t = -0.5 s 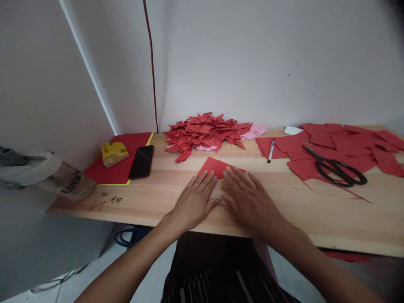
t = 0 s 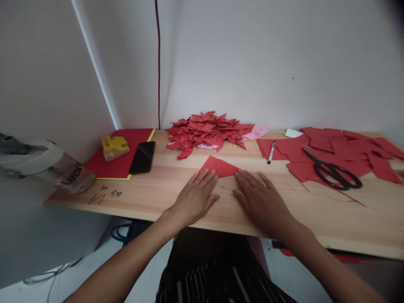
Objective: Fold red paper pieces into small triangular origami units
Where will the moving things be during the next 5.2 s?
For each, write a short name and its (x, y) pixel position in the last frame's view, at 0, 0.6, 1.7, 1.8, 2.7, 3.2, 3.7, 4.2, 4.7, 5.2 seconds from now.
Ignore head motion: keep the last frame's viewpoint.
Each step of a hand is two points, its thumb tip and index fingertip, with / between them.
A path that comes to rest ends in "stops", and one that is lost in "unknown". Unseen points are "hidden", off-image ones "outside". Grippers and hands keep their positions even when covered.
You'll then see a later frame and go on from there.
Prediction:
folded red paper piece: (218, 167) (225, 188) (219, 210) (220, 212) (217, 215) (224, 167) (218, 137) (210, 137) (216, 142) (215, 141)
black scissors: (330, 171) (330, 171) hidden hidden hidden (251, 151) (253, 148) (248, 156) (243, 165) (241, 166)
left hand: (218, 196)/(218, 179) (219, 197)/(218, 184) (208, 220)/(205, 209) (208, 221)/(205, 212) (200, 223)/(199, 237) (209, 179)/(206, 186) (221, 137)/(219, 138) (210, 137)/(209, 136) (217, 143)/(216, 142) (216, 143)/(216, 142)
right hand: (236, 190)/(235, 176) (217, 244)/(208, 221) unknown

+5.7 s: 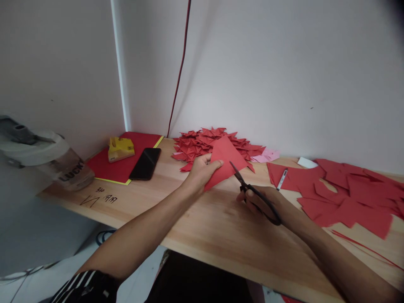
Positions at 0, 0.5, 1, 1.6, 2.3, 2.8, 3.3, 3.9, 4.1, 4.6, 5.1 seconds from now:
folded red paper piece: (224, 160) (224, 160) (225, 162) (226, 164) (227, 164) (231, 170) (231, 170) (231, 172) (231, 175) stops
left hand: (226, 162)/(225, 162) (226, 162)/(225, 162) (228, 163)/(226, 165) (229, 165)/(228, 166) (230, 166)/(228, 166) (233, 170)/(231, 170) (234, 170)/(231, 171) (236, 172)/(232, 173) (239, 175)/(234, 176) (239, 176)/(234, 177) (234, 166)/(230, 174)
right hand: (244, 192)/(245, 206) (242, 194)/(241, 204) (246, 194)/(250, 211) (242, 193)/(244, 207) (243, 193)/(245, 208) (244, 194)/(250, 210) (243, 194)/(243, 205) (244, 193)/(249, 210) (243, 193)/(258, 213) (241, 193)/(246, 207) (241, 195)/(244, 205)

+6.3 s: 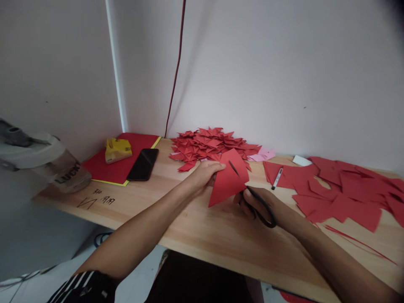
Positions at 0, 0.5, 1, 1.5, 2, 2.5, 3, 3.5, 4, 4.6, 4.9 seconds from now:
folded red paper piece: (228, 178) (229, 181) (229, 182) (229, 182) (230, 188) (230, 188) (229, 189) (214, 169) (209, 164) (211, 166) (219, 174)
black scissors: (253, 195) (252, 194) (251, 193) (251, 194) (250, 193) (250, 193) (250, 194) (260, 182) (238, 190) (297, 181) (321, 177)
left hand: (229, 166)/(222, 174) (229, 170)/(223, 178) (230, 171)/(223, 178) (231, 171)/(224, 178) (233, 175)/(226, 182) (233, 176)/(224, 181) (232, 177)/(225, 182) (213, 155)/(209, 160) (205, 149)/(203, 153) (209, 153)/(207, 156) (218, 158)/(212, 163)
right hand: (242, 188)/(240, 208) (241, 189)/(247, 211) (240, 189)/(241, 208) (239, 188)/(240, 208) (241, 190)/(251, 214) (239, 189)/(250, 215) (237, 189)/(253, 214) (247, 181)/(253, 191) (241, 193)/(245, 197) unknown

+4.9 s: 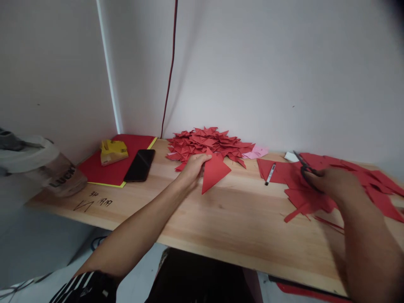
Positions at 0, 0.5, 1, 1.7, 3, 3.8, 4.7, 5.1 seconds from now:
folded red paper piece: (215, 172) (226, 178) (227, 193) (235, 193) (242, 185) (234, 198) (229, 190) (233, 197)
black scissors: (309, 172) (297, 184) stops
left hand: (213, 156)/(208, 162) (226, 163)/(222, 172) (230, 170)/(229, 180) (236, 183)/(228, 192) (228, 179)/(221, 186) (226, 188)/(226, 193) (221, 181)/(220, 185) (226, 187)/(227, 191)
right hand: (302, 171)/(313, 183) (267, 162)/(260, 170) (232, 184)/(243, 195) (232, 182)/(243, 189) (248, 170)/(253, 183) (238, 181)/(235, 186) (251, 172)/(259, 184) (238, 179)/(235, 185)

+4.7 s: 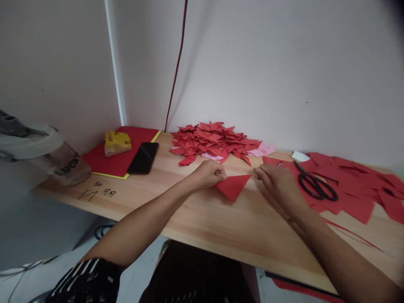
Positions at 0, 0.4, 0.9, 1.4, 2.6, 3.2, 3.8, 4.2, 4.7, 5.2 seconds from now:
folded red paper piece: (233, 186) (237, 193) (239, 189) (238, 190) (231, 169) (236, 168) (238, 167) (238, 165) (239, 167) (240, 167)
left hand: (225, 177)/(223, 181) (229, 183)/(231, 187) (227, 178)/(225, 183) (226, 168)/(224, 174) (222, 168)/(221, 171) (229, 171)/(227, 170) (237, 174)/(233, 176) (238, 174)/(235, 171) (237, 174)/(234, 172) (239, 179)/(236, 174)
right hand: (257, 169)/(264, 182) (242, 175)/(239, 181) (242, 176)/(245, 187) (243, 177)/(249, 189) (263, 166)/(261, 171) (245, 177)/(240, 172) (246, 178)/(244, 179) (247, 173)/(247, 177) (247, 171)/(250, 178) (249, 170)/(252, 178)

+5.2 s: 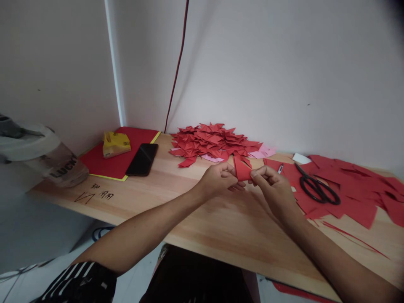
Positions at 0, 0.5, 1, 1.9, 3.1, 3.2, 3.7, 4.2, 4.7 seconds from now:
folded red paper piece: (242, 170) (241, 170) (239, 170) (239, 172) (245, 185) (246, 186) (246, 186) (246, 191) (250, 189)
left hand: (240, 182)/(238, 177) (241, 181)/(236, 177) (239, 181)/(238, 177) (237, 179)/(238, 179) (239, 191)/(239, 192) (239, 192)/(239, 192) (242, 189)/(240, 193) (239, 191)/(239, 195) (242, 186)/(235, 196)
right hand: (250, 173)/(253, 181) (249, 173)/(252, 182) (249, 173)/(251, 182) (248, 174)/(250, 182) (243, 176)/(248, 183) (243, 176)/(248, 183) (242, 175)/(248, 182) (240, 178)/(244, 182) (247, 175)/(250, 180)

